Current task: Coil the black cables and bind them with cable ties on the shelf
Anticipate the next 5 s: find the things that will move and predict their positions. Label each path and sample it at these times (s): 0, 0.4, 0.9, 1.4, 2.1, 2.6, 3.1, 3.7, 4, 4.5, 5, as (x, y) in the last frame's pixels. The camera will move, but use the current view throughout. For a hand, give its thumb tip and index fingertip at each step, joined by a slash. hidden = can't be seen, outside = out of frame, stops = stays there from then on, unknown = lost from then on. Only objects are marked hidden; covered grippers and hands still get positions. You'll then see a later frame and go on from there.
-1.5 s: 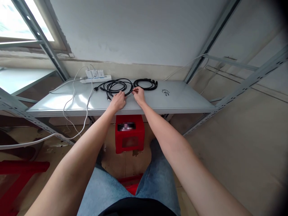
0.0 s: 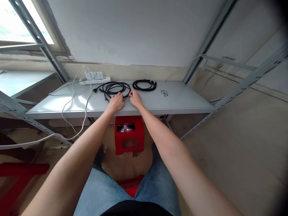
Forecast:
small black twist tie: (130, 95) (132, 92) (132, 92) (135, 91) (134, 92) hidden hidden (133, 91) (133, 92) (132, 92) (159, 80)
right hand: (130, 96)/(129, 95) (133, 93)/(133, 92) (132, 92)/(133, 92) (137, 92)/(137, 91) (135, 91)/(135, 91) unknown

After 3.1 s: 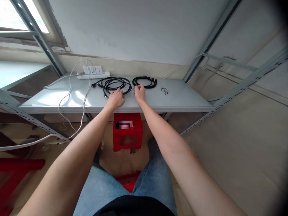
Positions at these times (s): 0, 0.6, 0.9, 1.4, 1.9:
small black twist tie: hidden (133, 88) (133, 88) (132, 88) (160, 77)

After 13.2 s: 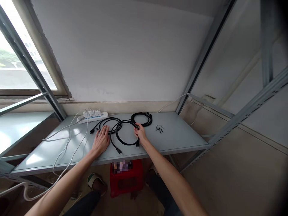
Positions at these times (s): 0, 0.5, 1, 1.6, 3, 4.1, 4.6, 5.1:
loosely coiled black cable: (126, 133) (182, 160) (197, 163) (119, 142) (98, 145) stops
tightly coiled black cable: (142, 118) (142, 118) (142, 114) (79, 94) (117, 107) (127, 131) (127, 114) (124, 127)
left hand: (107, 136)/(109, 127) (137, 126)/(138, 124) (138, 110)/(139, 111) (64, 88)/(61, 90) (120, 102)/(118, 101) (118, 146)/(123, 140) (115, 122)/(121, 120) (117, 135)/(120, 133)
right hand: (135, 130)/(135, 125) (186, 150)/(186, 141) (197, 156)/(196, 146) (128, 137)/(129, 132) (136, 125)/(135, 124) (137, 126)/(139, 124) (138, 117)/(140, 113) (133, 126)/(132, 122)

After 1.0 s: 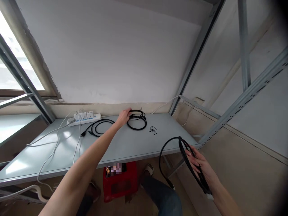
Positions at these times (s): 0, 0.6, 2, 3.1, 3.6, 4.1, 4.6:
loosely coiled black cable: (187, 163) (112, 145) (89, 149) stops
tightly coiled black cable: (136, 115) (67, 96) (109, 109) (120, 133) (120, 116) (117, 129) (117, 129)
left hand: (131, 112)/(133, 113) (51, 90)/(47, 92) (112, 104)/(111, 103) (111, 148)/(117, 143) (108, 124)/(114, 122) (110, 138)/(113, 135) (112, 137)/(115, 136)
right hand: (188, 156)/(187, 146) (122, 139)/(123, 134) (129, 127)/(128, 125) (130, 128)/(132, 126) (131, 119)/(133, 115) (127, 128)/(126, 124) (116, 136)/(118, 137)

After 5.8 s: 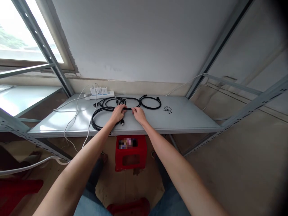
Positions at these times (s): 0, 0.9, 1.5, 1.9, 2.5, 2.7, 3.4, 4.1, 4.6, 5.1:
right hand: (132, 108)/(132, 114) (133, 109)/(132, 114) (133, 111)/(131, 113) (133, 109)/(133, 113) (129, 113)/(129, 115) (131, 111)/(129, 114) (127, 109)/(128, 114) (124, 111)/(128, 114) (127, 111)/(129, 114) (127, 109)/(129, 114)

